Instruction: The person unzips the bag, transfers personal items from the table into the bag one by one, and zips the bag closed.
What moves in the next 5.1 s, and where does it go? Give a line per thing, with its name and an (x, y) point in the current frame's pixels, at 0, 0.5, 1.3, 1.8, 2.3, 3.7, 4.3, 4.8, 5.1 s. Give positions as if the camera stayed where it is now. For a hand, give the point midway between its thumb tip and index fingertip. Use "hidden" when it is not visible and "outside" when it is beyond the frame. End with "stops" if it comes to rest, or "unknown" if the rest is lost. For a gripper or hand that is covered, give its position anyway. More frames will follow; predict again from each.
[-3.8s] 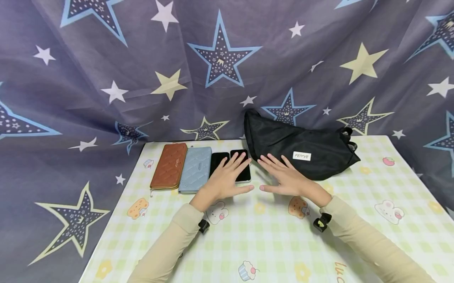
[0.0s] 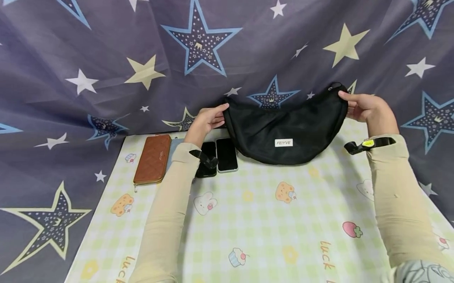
black crescent bag: (285, 133) (283, 123) (278, 130) (279, 132) (276, 135) (271, 141) stops
left hand: (221, 108) (212, 104) (211, 109) (213, 108) (209, 119) (209, 120) (288, 114) (310, 113) (308, 115)

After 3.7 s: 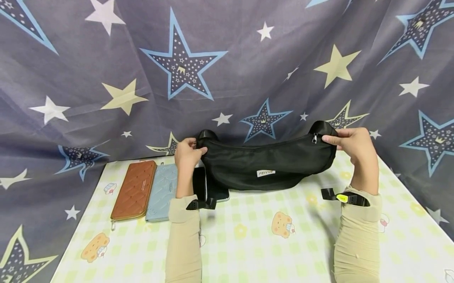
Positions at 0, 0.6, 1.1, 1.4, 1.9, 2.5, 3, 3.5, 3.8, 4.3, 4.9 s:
left hand: (197, 143) (281, 136) (305, 135) (303, 136) (302, 140) (296, 139) (291, 142) (294, 143) (293, 144) (286, 146) (277, 148)
right hand: (319, 133) (320, 130) (316, 131) (312, 133) (313, 134) (310, 135) (312, 135) (307, 135) (307, 134) (312, 131) (315, 133)

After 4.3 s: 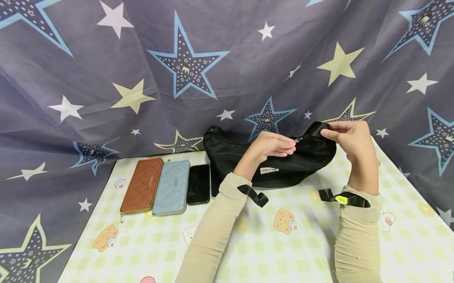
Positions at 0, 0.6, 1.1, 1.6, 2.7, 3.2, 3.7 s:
left hand: (288, 144) (279, 145) (269, 147) (257, 145) (235, 147) (223, 146) (210, 144)
right hand: (315, 128) (317, 130) (322, 130) (326, 129) stops

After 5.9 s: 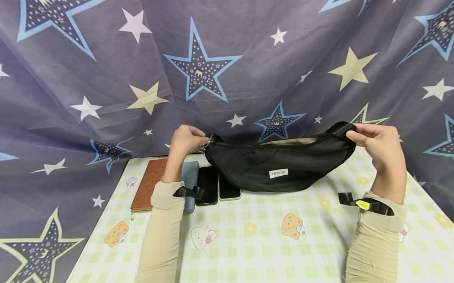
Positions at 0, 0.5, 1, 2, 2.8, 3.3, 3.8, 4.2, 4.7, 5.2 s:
black crescent bag: (279, 164) (280, 164) (279, 162) (275, 165) (269, 169) (278, 168) (289, 173) (288, 190) (293, 159) (287, 183)
left hand: (204, 138) (259, 141) (264, 142) (265, 147) (270, 143) (257, 139) (247, 167) (255, 165) (258, 144) (249, 160)

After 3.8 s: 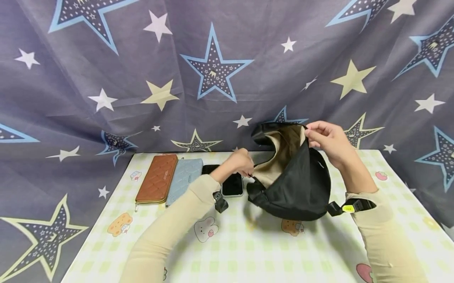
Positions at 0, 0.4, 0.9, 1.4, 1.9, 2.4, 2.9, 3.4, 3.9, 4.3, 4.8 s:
black crescent bag: (291, 173) (290, 188) (296, 159) (289, 182) (285, 181) (284, 177) stops
left hand: (250, 167) (259, 164) (263, 144) (253, 160) (250, 162) (249, 159) (248, 161) (243, 159) (221, 150) (194, 148) (167, 152)
right hand: (297, 131) (283, 147) (296, 125) (274, 163) (272, 160) (277, 155) stops

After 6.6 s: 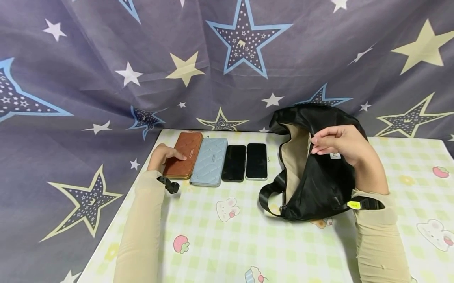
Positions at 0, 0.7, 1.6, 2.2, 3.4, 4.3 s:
brown zip wallet: (184, 155) (183, 155) (182, 155) (182, 153) (185, 145) (207, 136)
left hand: (169, 152) (170, 153) (171, 154) (170, 153) (169, 146) (187, 135)

